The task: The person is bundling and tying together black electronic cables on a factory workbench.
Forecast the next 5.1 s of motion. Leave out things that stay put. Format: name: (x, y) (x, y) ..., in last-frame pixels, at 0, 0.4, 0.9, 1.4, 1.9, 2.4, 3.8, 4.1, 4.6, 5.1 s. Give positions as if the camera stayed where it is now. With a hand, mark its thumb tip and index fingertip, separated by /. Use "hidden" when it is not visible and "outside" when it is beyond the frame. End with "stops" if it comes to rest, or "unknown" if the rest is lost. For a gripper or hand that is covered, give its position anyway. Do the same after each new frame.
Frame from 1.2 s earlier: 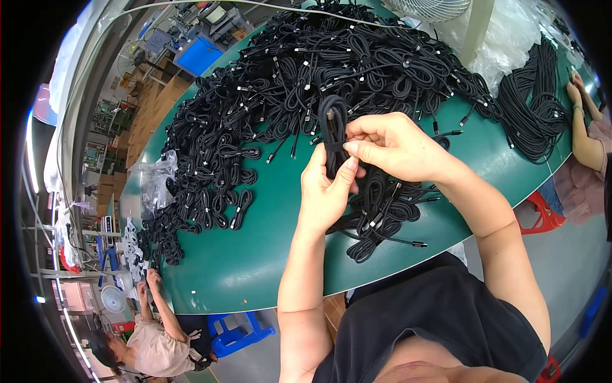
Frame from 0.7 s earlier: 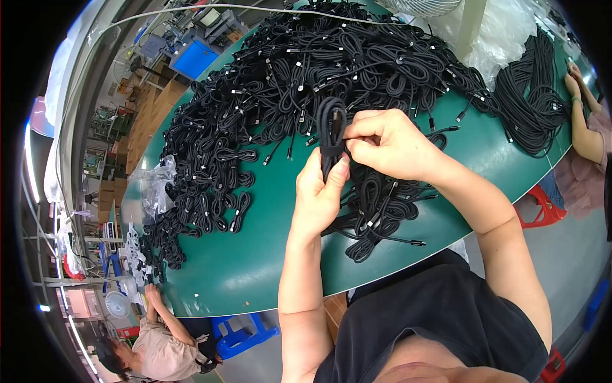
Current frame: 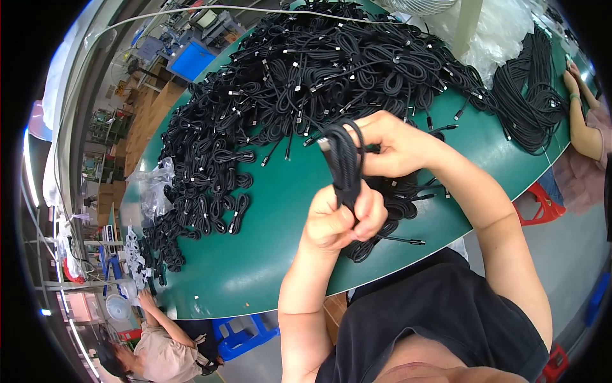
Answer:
coiled black cable with strap: (346, 177) (317, 149) (326, 144) (348, 144) (208, 161) hidden hidden hidden hidden hidden
coiled black cable with strap: hidden hidden hidden hidden hidden (339, 142) (312, 138) (320, 140) (337, 144) (301, 151)
left hand: (339, 216)/(360, 217) (320, 172)/(335, 169) (337, 158)/(320, 144) (365, 168)/(362, 154) (201, 170)/(220, 149) (332, 154)/(331, 154) (319, 149)/(317, 133) (325, 153)/(325, 139) (330, 154)/(327, 141) (304, 154)/(297, 136)
right hand: (354, 164)/(342, 162) (368, 145)/(359, 139) (349, 158)/(342, 151) (363, 89)/(344, 74) (349, 143)/(343, 125) (352, 153)/(348, 144) (342, 161)/(340, 149) (343, 156)/(338, 139) (366, 142)/(354, 119) (353, 159)/(349, 143)

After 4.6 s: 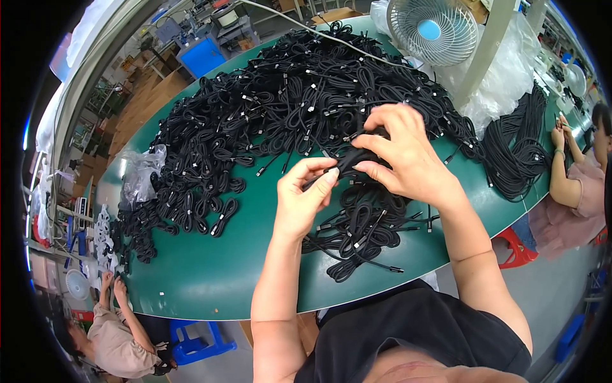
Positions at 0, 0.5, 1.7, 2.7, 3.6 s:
coiled black cable with strap: (344, 167) (312, 166) (315, 165) (358, 181) (365, 174)
left hand: (335, 175)/(334, 163) (313, 170)/(308, 151) (316, 169)/(314, 146) (347, 179)/(363, 167) (336, 172)/(352, 169)
right hand: (371, 169)/(366, 147) (359, 182)/(359, 167) (356, 182)/(358, 175) (376, 159)/(363, 139) (383, 123)/(367, 119)

